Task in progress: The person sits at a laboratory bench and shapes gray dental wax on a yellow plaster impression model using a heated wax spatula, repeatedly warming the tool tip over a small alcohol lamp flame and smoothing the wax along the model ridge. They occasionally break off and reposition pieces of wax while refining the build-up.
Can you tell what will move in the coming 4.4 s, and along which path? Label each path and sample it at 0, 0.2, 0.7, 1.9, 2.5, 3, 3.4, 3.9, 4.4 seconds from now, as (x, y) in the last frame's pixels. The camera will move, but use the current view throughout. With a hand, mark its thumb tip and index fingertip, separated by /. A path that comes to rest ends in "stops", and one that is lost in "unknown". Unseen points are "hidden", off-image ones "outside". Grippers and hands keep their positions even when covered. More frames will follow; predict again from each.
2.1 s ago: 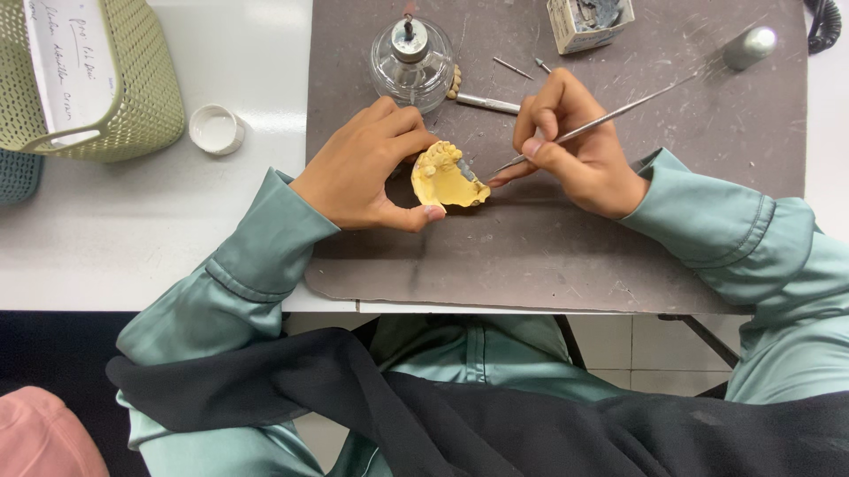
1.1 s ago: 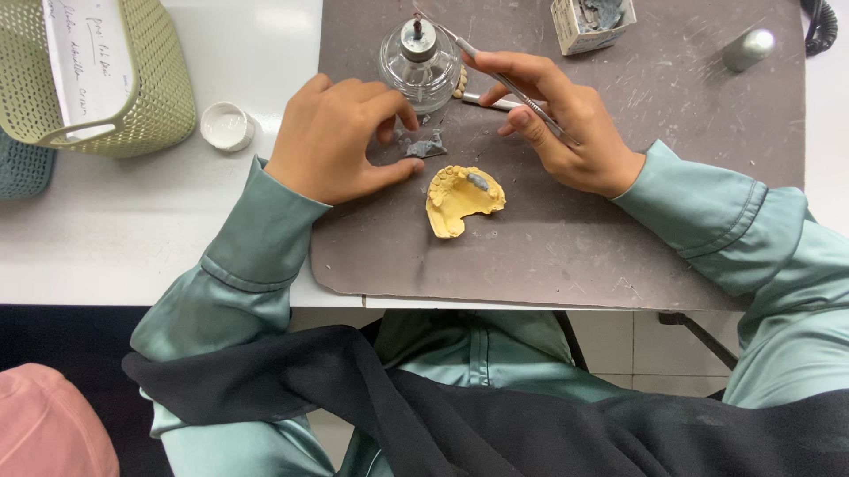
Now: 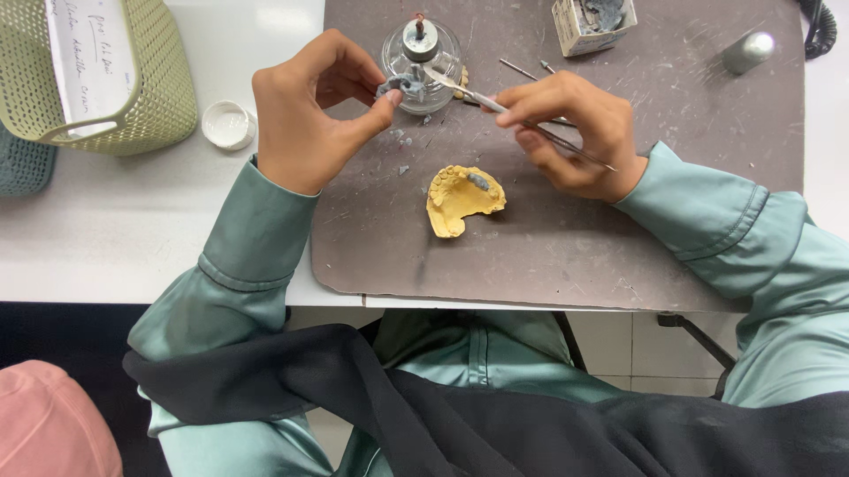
yellow plaster dental model: (463, 197) (463, 197) (463, 197) (457, 192) (451, 181) stops
thin metal wax spatula: (520, 117) (517, 134) (512, 146) (562, 96) (559, 131) (556, 134) (557, 135) (557, 129) (545, 98)
gray piece of dental wax: (401, 87) (402, 92) (410, 103) hidden hidden hidden hidden hidden hidden
left hand: (396, 93)/(377, 78) (398, 100)/(377, 86) (404, 113)/(374, 99) (452, 246)/(450, 159) (454, 238)/(431, 155) (455, 231)/(431, 153) (456, 231)/(431, 155) (457, 232)/(431, 154) (444, 236)/(449, 156)
right hand: (517, 126)/(508, 109) (515, 137)/(511, 131) (514, 155)/(502, 146) (543, 103)/(536, 92) (520, 143)/(539, 121) (518, 145)/(536, 125) (518, 144)/(537, 124) (519, 142)/(537, 122) (531, 101)/(546, 88)

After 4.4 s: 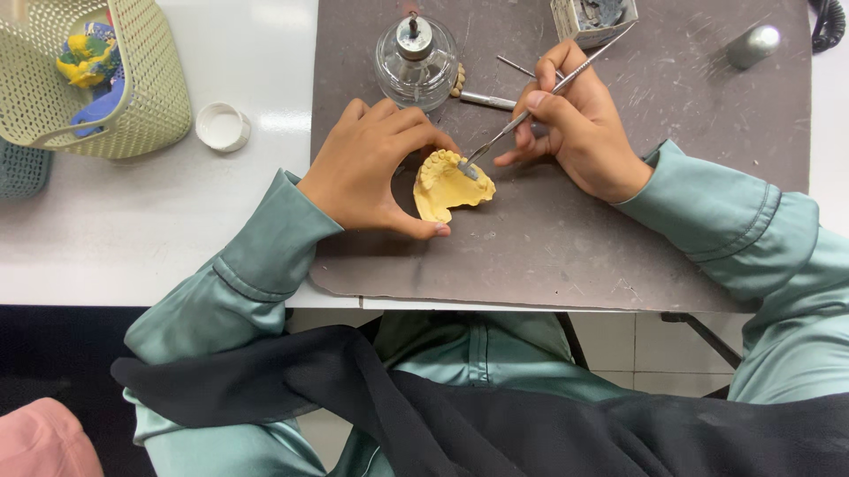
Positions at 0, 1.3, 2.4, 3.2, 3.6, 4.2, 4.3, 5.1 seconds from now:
thin metal wax spatula: (547, 95) (551, 85) (509, 45) (509, 43) (506, 79) (507, 85) (505, 86) (509, 42)
gray piece of dental wax: hidden hidden (404, 126) (386, 75) (395, 88) (394, 86) (393, 85) (405, 87)
left hand: (444, 235)/(449, 155) (440, 247)/(460, 162) (402, 137)/(396, 109) (383, 86)/(356, 70) (396, 99)/(364, 96) (396, 95)/(365, 97) (394, 95)/(364, 96) (404, 101)/(382, 68)
right hand: (532, 98)/(548, 86) (537, 90)/(550, 77) (552, 51)/(494, 25) (551, 52)/(495, 29) (542, 76)/(487, 66) (544, 88)/(488, 71) (542, 89)/(486, 72) (549, 50)/(503, 23)

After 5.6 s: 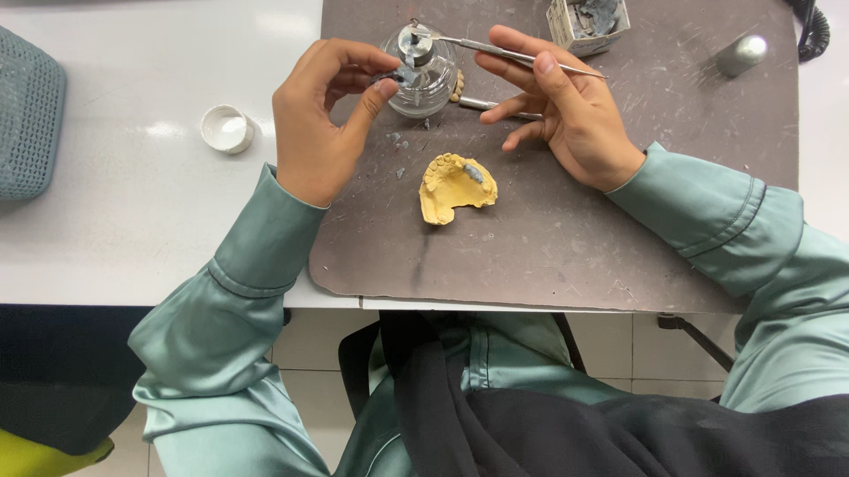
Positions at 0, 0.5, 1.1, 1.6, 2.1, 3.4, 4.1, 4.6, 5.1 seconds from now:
thin metal wax spatula: (508, 54) (501, 73) (506, 73) (504, 84) (491, 106) (548, 105) (548, 105) (549, 103) (548, 97)
gray piece of dental wax: (401, 76) (392, 66) (390, 73) (391, 82) (384, 86) (406, 143) hidden hidden hidden
left hand: (393, 85)/(385, 64) (383, 72)/(367, 58) (378, 81)/(360, 70) (390, 91)/(365, 87) (387, 95)/(354, 104) (435, 197)/(426, 140) (431, 239)/(445, 157) stops
right hand: (547, 59)/(500, 34) (534, 72)/(486, 58) (543, 74)/(495, 57) (543, 84)/(491, 68) (524, 119)/(477, 85) (573, 65)/(548, 100) (575, 66)/(550, 101) (577, 66)/(549, 99) (571, 63)/(545, 95)

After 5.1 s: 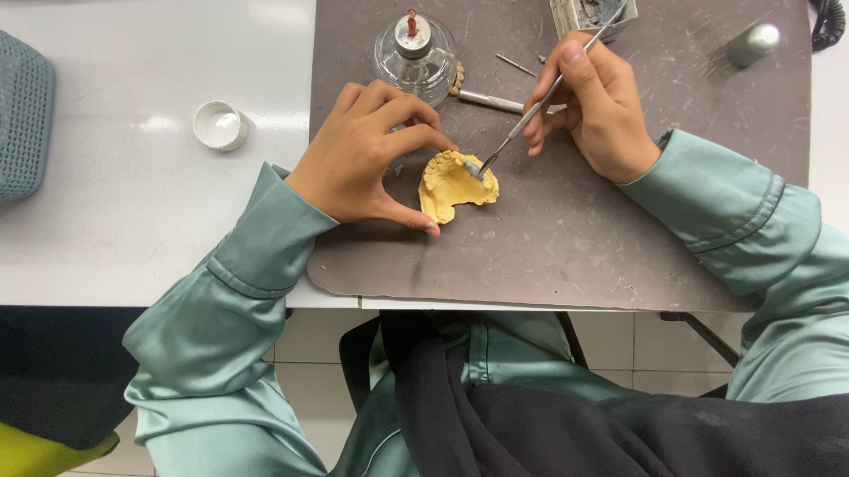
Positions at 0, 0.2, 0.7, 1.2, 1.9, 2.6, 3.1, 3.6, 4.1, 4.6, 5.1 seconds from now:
yellow plaster dental model: (456, 184) (456, 184) (457, 185) (458, 180) (454, 183) (452, 183) (463, 191) (479, 187) (471, 167) stops
thin metal wax spatula: (552, 87) (553, 86) (551, 87) (547, 83) (551, 94) (570, 99) (526, 179) stops
silver craft knife with thick handle: (497, 102) (497, 102) (497, 102) (497, 102) (497, 102) (497, 102) (497, 102) (566, 72) (618, 185) stops
left hand: (434, 235)/(443, 151) (435, 235)/(444, 152) (436, 236)/(444, 152) (446, 226)/(437, 146) (448, 218)/(425, 148) (448, 222)/(424, 150) (454, 239)/(450, 157) (474, 231)/(484, 153) (476, 232)/(450, 131) stops
right hand: (576, 51)/(550, 86) (573, 49)/(547, 83) (566, 54)/(543, 88) (571, 43)/(545, 79) (577, 62)/(545, 88) (584, 90)/(553, 105) (554, 88)/(549, 89) (589, 93)/(595, 69) (526, 180)/(561, 160) (534, 187)/(558, 171) (536, 183)/(554, 169)

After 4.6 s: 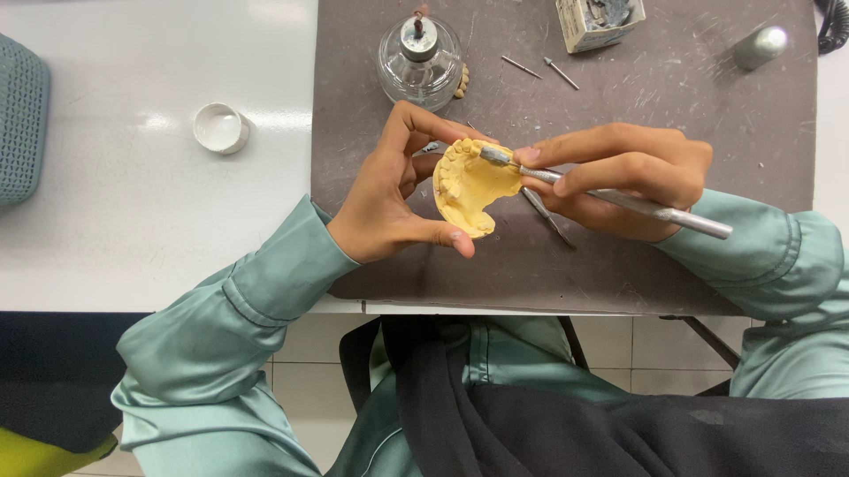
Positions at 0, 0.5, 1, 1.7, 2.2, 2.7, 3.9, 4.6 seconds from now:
yellow plaster dental model: (471, 184) (469, 178) (467, 176) (465, 178) (463, 179) hidden (456, 176) (453, 170)
silver craft knife with thick handle: (618, 197) (618, 195) (620, 194) (618, 192) (612, 194) (607, 195) (599, 193) (607, 182)
left hand: (470, 251)/(453, 145) (470, 246)/(450, 141) (469, 243)/(451, 135) (469, 246)/(444, 144) (468, 243)/(434, 143) unknown
right hand: (534, 195)/(559, 179) (535, 190)/(554, 177) (532, 186)/(555, 181) (531, 184)/(548, 182) (523, 188)/(538, 183) (520, 184)/(535, 181) (523, 190)/(536, 184) (519, 181)/(537, 177)

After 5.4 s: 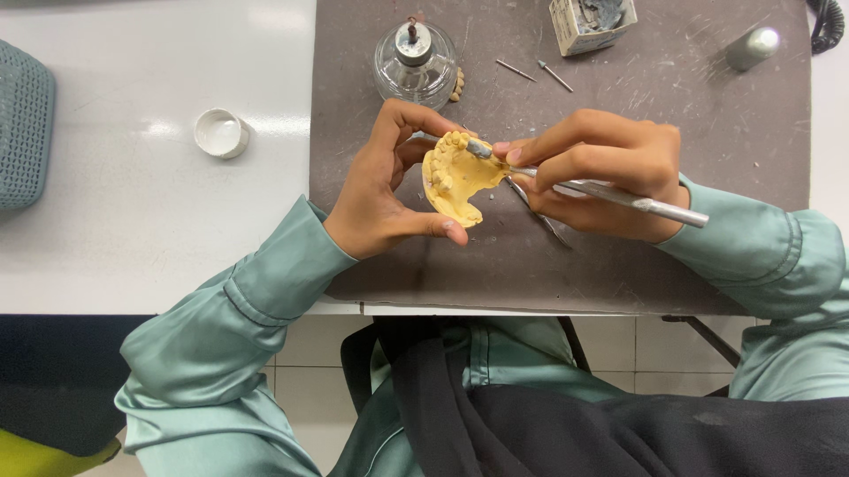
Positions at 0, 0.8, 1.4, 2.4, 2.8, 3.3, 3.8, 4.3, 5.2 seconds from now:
yellow plaster dental model: (459, 175) (454, 145) (441, 168) (435, 166) (437, 166) (434, 168) (428, 163) (430, 159) (447, 170)
silver craft knife with thick handle: (597, 191) (622, 141) (563, 233) (554, 229) (561, 227) (557, 231) (544, 229) (603, 138) (560, 110)
left hand: (464, 241)/(442, 133) (440, 160)/(454, 84) (442, 178)/(447, 143) (437, 175)/(438, 140) (439, 174)/(446, 142) (437, 175)/(441, 142) (428, 168)/(427, 139) (426, 170)/(418, 132) (468, 224)/(462, 112)
right hand: (517, 184)/(531, 179) (546, 138)/(571, 119) (514, 220)/(519, 218) (510, 210)/(517, 215) (512, 212)/(515, 209) (509, 219)/(514, 216) (500, 206)/(515, 213) (533, 108)/(528, 80) (525, 207)/(535, 182)

